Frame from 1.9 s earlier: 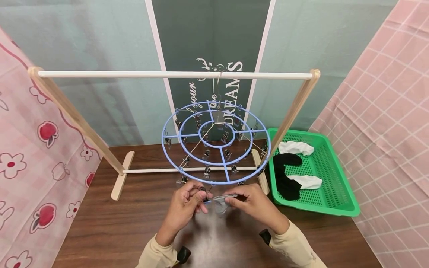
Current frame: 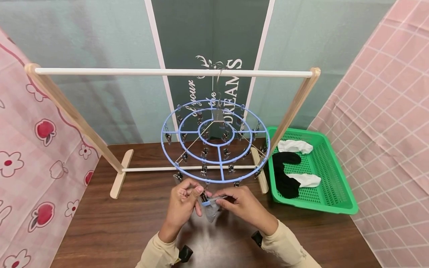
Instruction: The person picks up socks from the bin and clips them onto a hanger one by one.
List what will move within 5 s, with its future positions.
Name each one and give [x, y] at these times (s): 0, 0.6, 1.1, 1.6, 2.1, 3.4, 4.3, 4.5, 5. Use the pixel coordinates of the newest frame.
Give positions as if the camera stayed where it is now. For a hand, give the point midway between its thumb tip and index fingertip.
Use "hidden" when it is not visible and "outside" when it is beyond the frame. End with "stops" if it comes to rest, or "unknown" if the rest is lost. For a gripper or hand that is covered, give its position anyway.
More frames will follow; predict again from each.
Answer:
gray sock: [212, 210] [210, 210] [209, 211] [208, 210] [206, 210] [205, 197] [184, 183] stops
left hand: [206, 191] [207, 193] [207, 194] [205, 193] [204, 194] [197, 189] stops
right hand: [217, 202] [217, 204] [214, 206] [213, 199] [214, 200] [257, 190] [291, 168] [297, 162] [295, 163]

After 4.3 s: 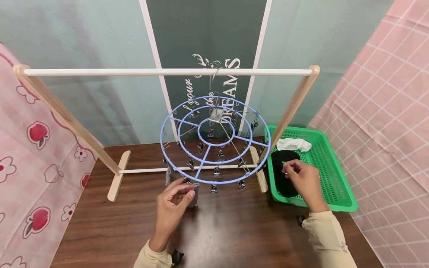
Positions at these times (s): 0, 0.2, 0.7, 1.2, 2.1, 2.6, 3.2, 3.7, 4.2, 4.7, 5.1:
black sock: [284, 185] [284, 185] [284, 185] [284, 185] [284, 185] [284, 185] [282, 179] [284, 173] stops
right hand: [290, 167] [297, 160] [294, 162] [292, 160] [285, 168] unknown

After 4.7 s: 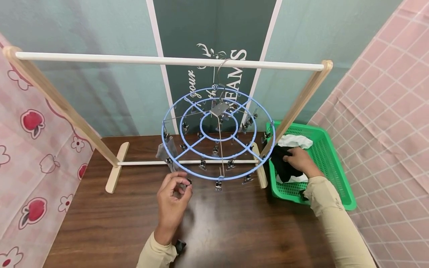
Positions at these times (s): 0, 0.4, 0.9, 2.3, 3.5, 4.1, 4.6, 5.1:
black sock: [284, 168] [285, 168] [284, 180] [283, 176] [284, 165] [287, 180] [283, 188] [269, 199]
left hand: [192, 188] [194, 187] [195, 188] [197, 190] [197, 184] [201, 186] stops
right hand: [292, 160] [295, 160] [290, 173] [292, 172] [297, 167] [299, 174] [299, 184] [280, 192]

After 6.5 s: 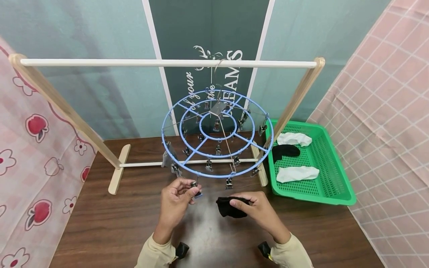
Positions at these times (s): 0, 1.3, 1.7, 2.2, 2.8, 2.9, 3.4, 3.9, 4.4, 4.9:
black sock: [231, 207] [218, 207] [216, 208] [214, 209] [213, 210] [213, 210] [213, 210] [208, 206] [203, 206] [198, 198]
right hand: [234, 203] [219, 203] [214, 204] [213, 205] [211, 205] [212, 205] [212, 205] [227, 203] [261, 186] [283, 166]

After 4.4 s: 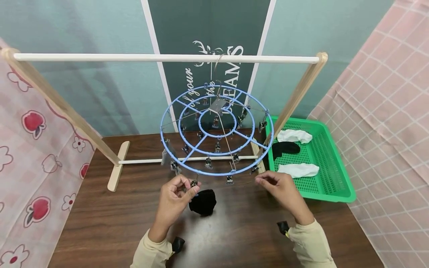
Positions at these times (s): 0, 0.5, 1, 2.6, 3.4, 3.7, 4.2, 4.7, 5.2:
black sock: [202, 203] [197, 193] stops
black sock: [286, 147] [286, 147] [286, 147] [283, 143] [277, 148] [276, 150] [278, 148] [277, 148] [278, 154]
left hand: [197, 192] [195, 188] [191, 185] [188, 179] [192, 181] [197, 183] [207, 183] [214, 183] [218, 183]
right hand: [261, 182] [283, 163] [292, 148] [280, 153] [284, 154] [286, 155] [286, 152] [286, 148] [287, 148]

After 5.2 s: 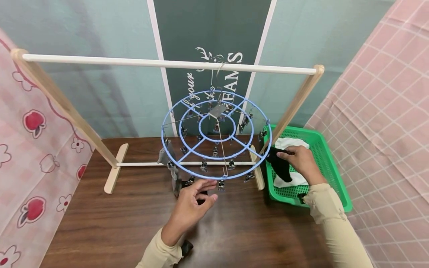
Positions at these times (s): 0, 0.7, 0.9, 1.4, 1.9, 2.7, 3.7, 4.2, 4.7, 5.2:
black sock: [280, 164] [278, 160] [278, 160] [280, 160] [283, 175] [264, 199] [238, 209] [235, 210] [234, 213] [230, 215]
right hand: [286, 155] [288, 153] [289, 153] [295, 150] [292, 161] [263, 191] [236, 206] [231, 207] [227, 210] [221, 210]

